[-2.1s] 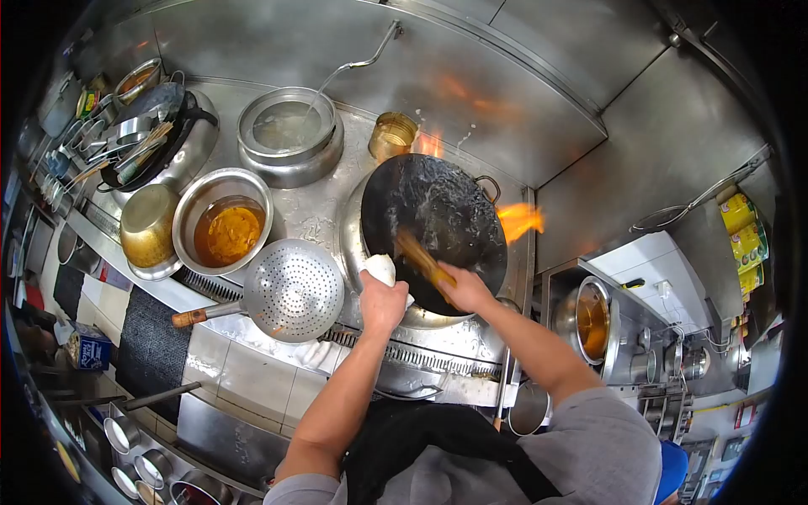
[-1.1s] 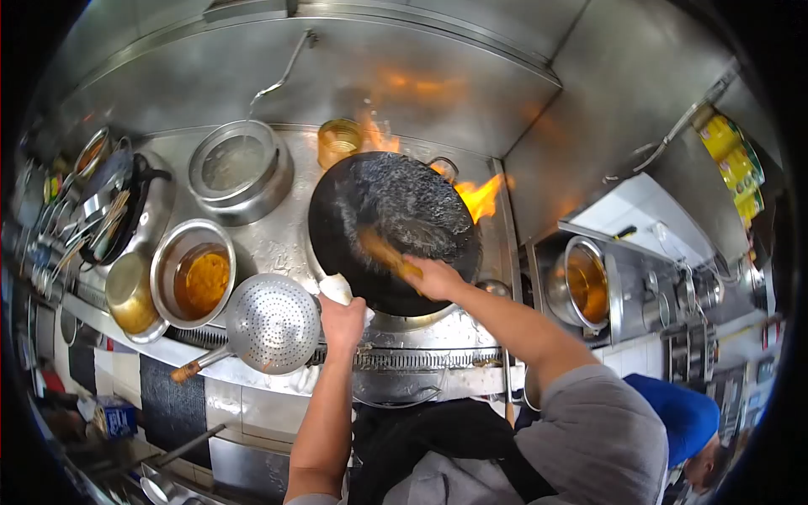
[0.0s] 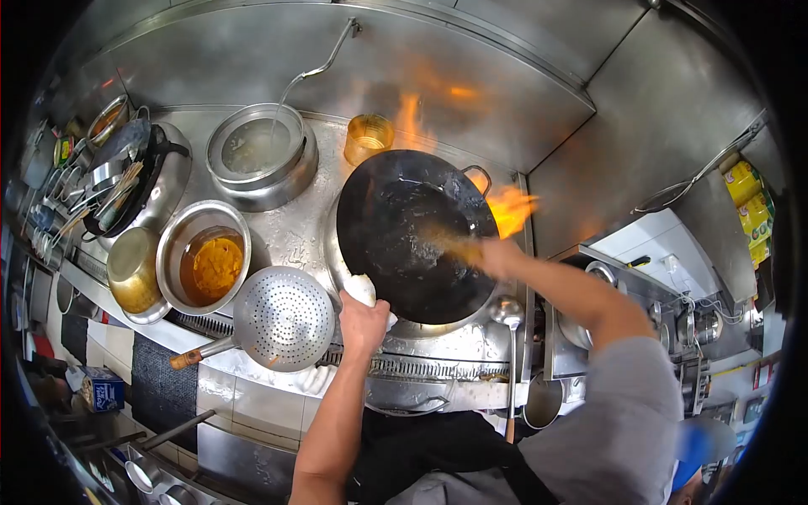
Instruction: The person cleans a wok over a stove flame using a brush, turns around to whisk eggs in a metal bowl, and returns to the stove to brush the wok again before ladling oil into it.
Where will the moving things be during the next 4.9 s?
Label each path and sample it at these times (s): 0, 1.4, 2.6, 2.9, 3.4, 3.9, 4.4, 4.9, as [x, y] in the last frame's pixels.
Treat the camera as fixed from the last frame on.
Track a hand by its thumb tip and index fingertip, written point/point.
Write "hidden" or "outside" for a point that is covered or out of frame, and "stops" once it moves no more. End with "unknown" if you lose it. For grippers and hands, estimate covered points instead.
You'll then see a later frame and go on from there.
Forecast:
bamboo wok brush: [454, 245] [405, 222] [471, 244] [400, 218] [469, 290] [453, 292] [425, 291] [532, 337]
white cloth: [361, 290] [347, 277] [346, 268] [348, 271] [348, 266] [351, 273] [347, 264] [359, 275]
left hand: [379, 300]/[353, 294] [366, 287]/[345, 275] [364, 283]/[334, 270] [365, 284]/[334, 273] [365, 283]/[333, 271] [369, 291]/[338, 275] [365, 279]/[358, 268] [374, 297]/[360, 279]
right hand: [468, 259]/[463, 242] [419, 252]/[422, 226] [492, 258]/[490, 244] [420, 252]/[422, 228] [490, 300]/[476, 286] [481, 310]/[470, 290] [457, 308]/[448, 289] [548, 363]/[547, 348]

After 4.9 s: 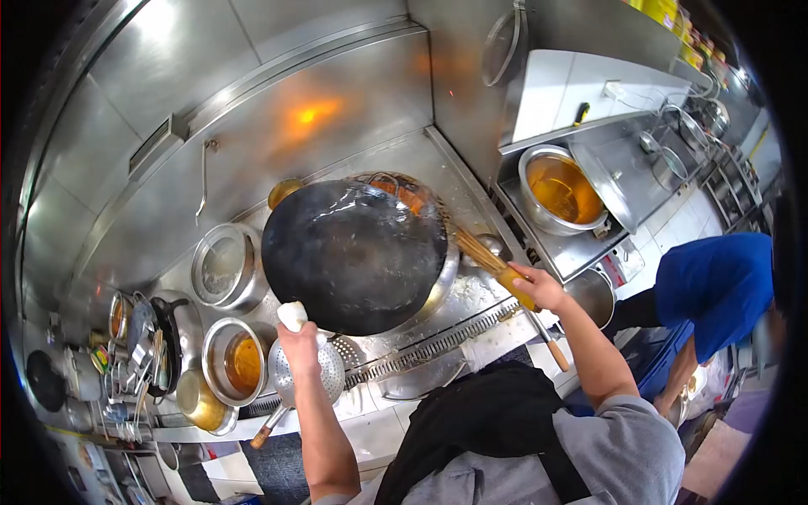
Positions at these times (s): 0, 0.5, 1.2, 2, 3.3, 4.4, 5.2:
black wok: [355, 256] [361, 235] [364, 228] [368, 243] stops
bamboo wok brush: [492, 265] [514, 263] [470, 244] [486, 301] stops
white cloth: [293, 316] [308, 291] [332, 314] [390, 338] [291, 426] [324, 410] [293, 458]
long-handled metal ladle: [525, 307] [525, 307] [525, 307] [513, 289] [202, 280] [398, 244] [198, 301]
left hand: [310, 324]/[299, 317] [327, 303]/[308, 296] [350, 325]/[329, 311] [374, 327]/[393, 334] [281, 423]/[297, 417] [313, 405]/[333, 405] [282, 457]/[300, 454]
right hand: [513, 282]/[511, 267] [540, 278]/[533, 270] [498, 247]/[488, 249] [552, 356]/[554, 342] [216, 278]/[219, 283] [470, 327]/[457, 292] [197, 299]/[201, 302]

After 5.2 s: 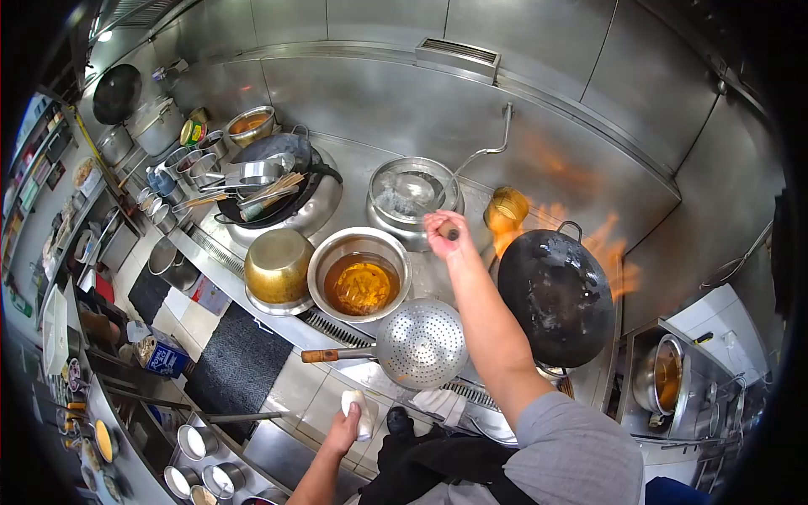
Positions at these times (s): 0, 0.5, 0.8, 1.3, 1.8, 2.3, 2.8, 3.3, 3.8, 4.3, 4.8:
bamboo wok brush: [564, 386] [564, 386] [564, 386] [564, 386] [565, 409] [560, 351] [543, 353] [532, 334] [517, 277] [555, 346] [558, 346]
white cloth: [357, 410] [431, 389] [520, 399] [550, 423] [521, 345] [502, 310] stops
long-handled metal ladle: [432, 210] [579, 252] [627, 319] [598, 408] [591, 412] stops
left hand: [354, 402]/[362, 409] [432, 380]/[439, 388] [517, 385]/[522, 395] [551, 405]/[554, 415] [534, 352]/[528, 349] [520, 317]/[490, 309] [516, 322]/[496, 312] [526, 317]/[498, 310] [516, 322]/[492, 310] stops
right hand: [439, 210]/[434, 214] [598, 279]/[596, 282] [640, 365]/[635, 343] [579, 469]/[597, 448] [572, 434]/[583, 417] [586, 369]/[583, 347] [569, 365]/[565, 349] [558, 349]/[556, 332] [536, 305]/[542, 285] [578, 357]/[575, 340] [582, 362]/[578, 345]

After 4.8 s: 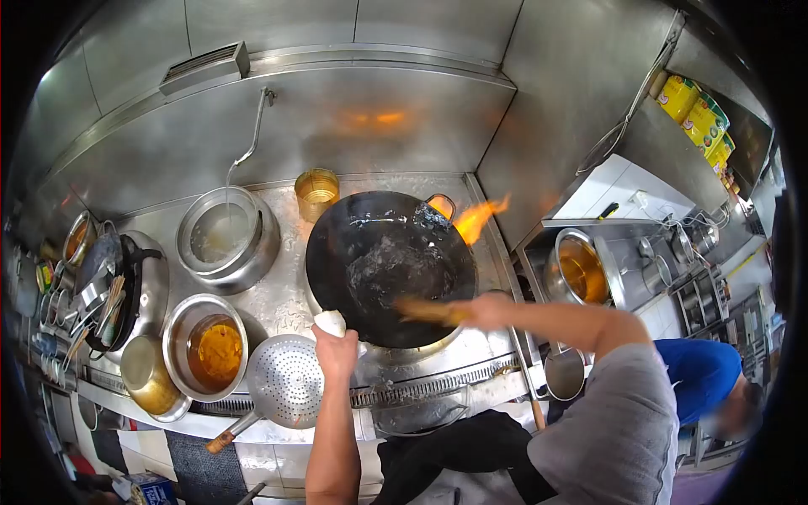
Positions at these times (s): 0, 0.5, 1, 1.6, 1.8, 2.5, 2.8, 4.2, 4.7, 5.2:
black wok: [391, 269] [388, 267] [388, 267] [388, 266] [383, 276] [409, 265] [452, 253] [397, 266] stops
bamboo wok brush: [433, 311] [413, 293] [362, 272] [364, 267] [410, 334] [545, 358] [529, 324] [352, 271] [436, 181] [481, 194]
white cloth: [331, 324] [329, 324] [322, 318] [319, 314] [323, 334] [375, 321] [454, 328] [397, 347] stops
left hand: [349, 332]/[321, 325] [348, 334]/[321, 327] [343, 325]/[328, 316] [337, 325]/[328, 315] [345, 344]/[334, 327] [404, 339]/[378, 323] [473, 346]/[458, 323] [413, 344]/[406, 340] [410, 347]/[403, 344] [404, 343]/[406, 345]
right hand: [461, 326]/[449, 307] [433, 315]/[428, 293] [374, 301]/[377, 276] [378, 296]/[381, 274] [442, 345]/[428, 323] [558, 374]/[551, 358] [538, 334]/[528, 324] [361, 287]/[365, 269] [436, 209]/[447, 191] [488, 211]/[490, 191]

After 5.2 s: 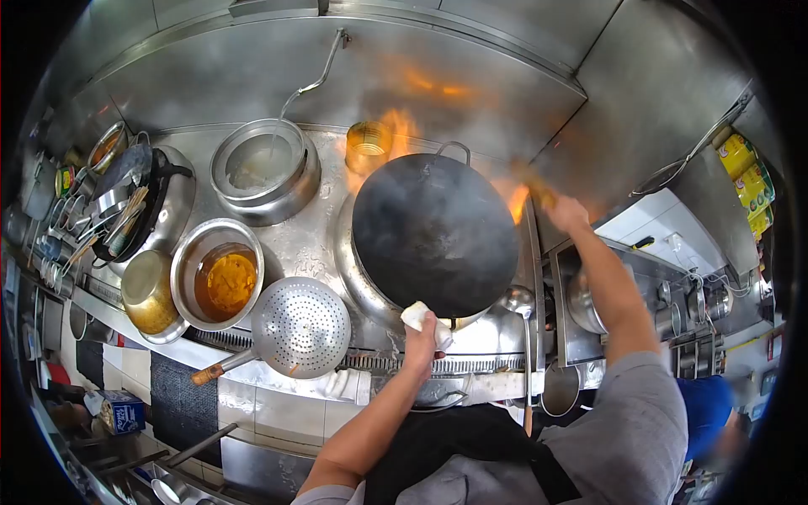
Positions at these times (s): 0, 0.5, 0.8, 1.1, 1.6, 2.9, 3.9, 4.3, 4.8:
bamboo wok brush: [535, 187] [461, 253] [492, 179] [469, 267] [417, 282] [504, 360] [508, 352] stops
white cloth: [422, 319] [420, 320] [422, 318] [394, 354] [359, 380] [346, 384] stops
left hand: [430, 313]/[429, 316] [432, 315]/[429, 316] [433, 317]/[426, 316] [401, 354]/[397, 342] [363, 396]/[356, 373] [434, 493]/[431, 465] outside outside outside
right hand: [540, 205]/[546, 187] [479, 273]/[479, 258] [491, 208]/[504, 200] [487, 284]/[485, 269] [430, 295]/[424, 270] [516, 372]/[512, 357] [482, 459]/[469, 450] [497, 438]/[488, 431] [394, 446]/[375, 437]

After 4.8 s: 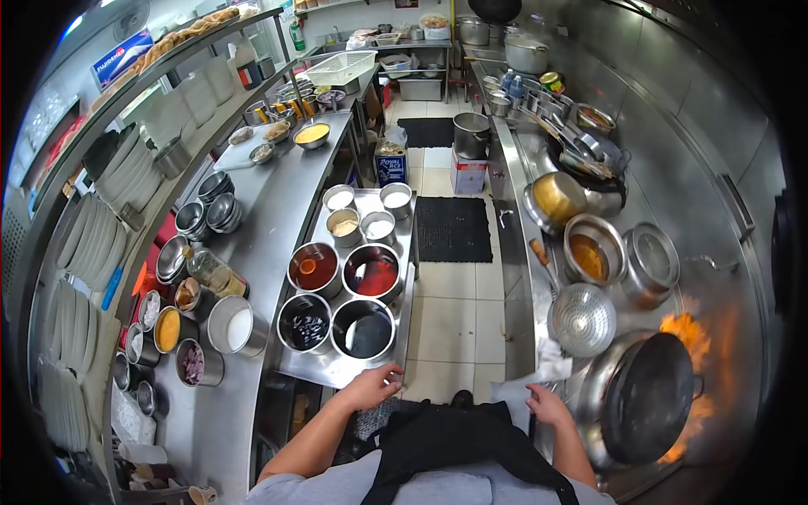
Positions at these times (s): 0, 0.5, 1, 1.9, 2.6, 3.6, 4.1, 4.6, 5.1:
metal bowl of beaten eggs: [312, 135] [312, 135] [312, 135] [312, 135] [314, 134] [422, 128] [495, 183] [507, 277] [458, 436]
left hand: [400, 386]/[400, 372] [404, 305]/[403, 297] [364, 141]/[365, 140] [329, 126]/[326, 132] [326, 135]/[323, 139] [439, 129]/[441, 131] [509, 178]/[513, 182] [525, 262]/[530, 268] [493, 413]/[494, 424]
right hand: [526, 402]/[528, 387] [516, 309]/[505, 299] [511, 208]/[503, 206] [425, 108]/[417, 110] [399, 108]/[393, 114] [389, 137]/[388, 147] [390, 154]/[385, 166] [337, 181]/[326, 192] [315, 347]/[307, 366]

